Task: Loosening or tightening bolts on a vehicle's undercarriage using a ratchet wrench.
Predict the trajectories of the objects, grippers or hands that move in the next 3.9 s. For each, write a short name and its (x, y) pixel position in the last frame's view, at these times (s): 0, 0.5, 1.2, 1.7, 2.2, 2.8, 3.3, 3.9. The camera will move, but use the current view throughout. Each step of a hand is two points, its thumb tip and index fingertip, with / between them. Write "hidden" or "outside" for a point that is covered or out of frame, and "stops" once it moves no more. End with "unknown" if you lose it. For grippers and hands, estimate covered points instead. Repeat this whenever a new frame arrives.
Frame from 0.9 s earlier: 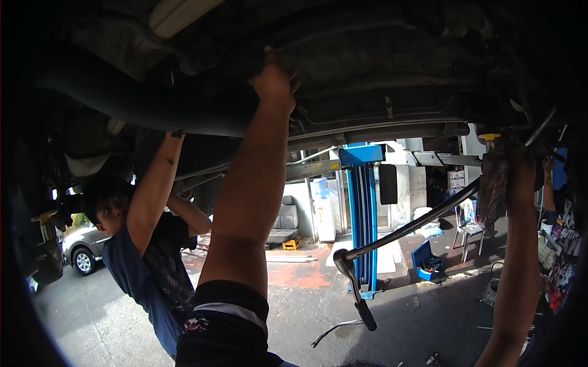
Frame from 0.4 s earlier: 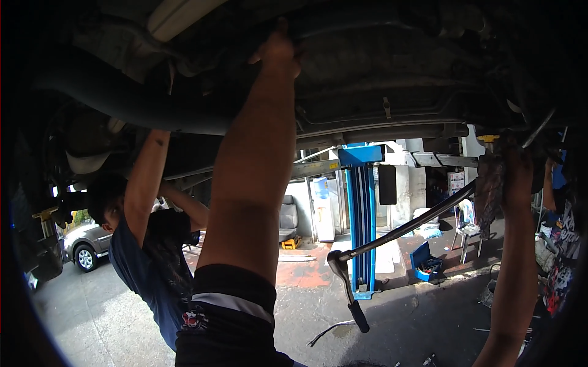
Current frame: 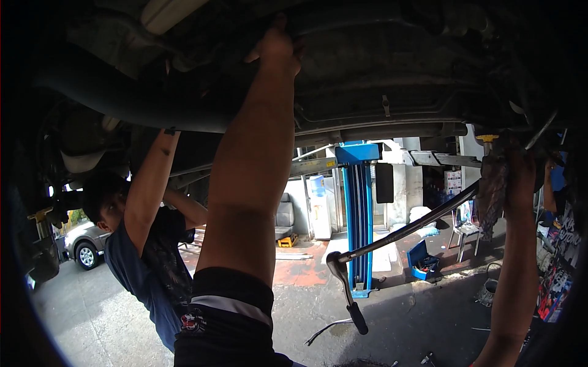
ratchet wrench with long extension bar: (437, 212) (440, 216) (438, 220) (440, 219) (424, 219) (443, 222) (434, 260) (449, 228)
dirty brown rag: (492, 195) (497, 195) (493, 199) (492, 200) (477, 195) (484, 216) (464, 250) (491, 225)
left hand: (278, 19)/(262, 41) (264, 11)/(252, 31) (295, 5)/(267, 43) (288, 11)/(276, 25) (289, 51)/(284, 51) (309, 278)/(317, 262) (304, 301)/(301, 310) (283, 281)/(278, 295)
right hand: (510, 144)/(506, 137) (510, 141)/(504, 132) (508, 159)/(505, 141) (507, 159)/(504, 145) (495, 152)/(499, 147) (500, 158)/(504, 148) (485, 196)/(489, 185) (511, 158)/(510, 151)

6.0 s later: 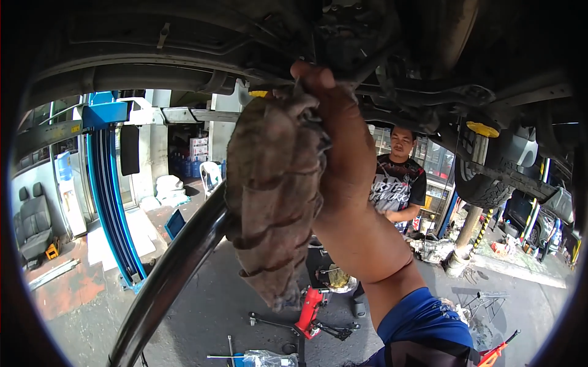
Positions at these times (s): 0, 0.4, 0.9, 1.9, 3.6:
ratchet wrench with long extension bar: (210, 223) (227, 213) (226, 242) (214, 285) (236, 351)
dirty brown rag: (274, 195) (294, 186) (297, 211) (295, 245) (273, 286)
right hand: (331, 73)/(296, 68) (346, 70)/(317, 57) (344, 94)/(308, 75) (351, 116)/(307, 90) (292, 147)/(279, 124)

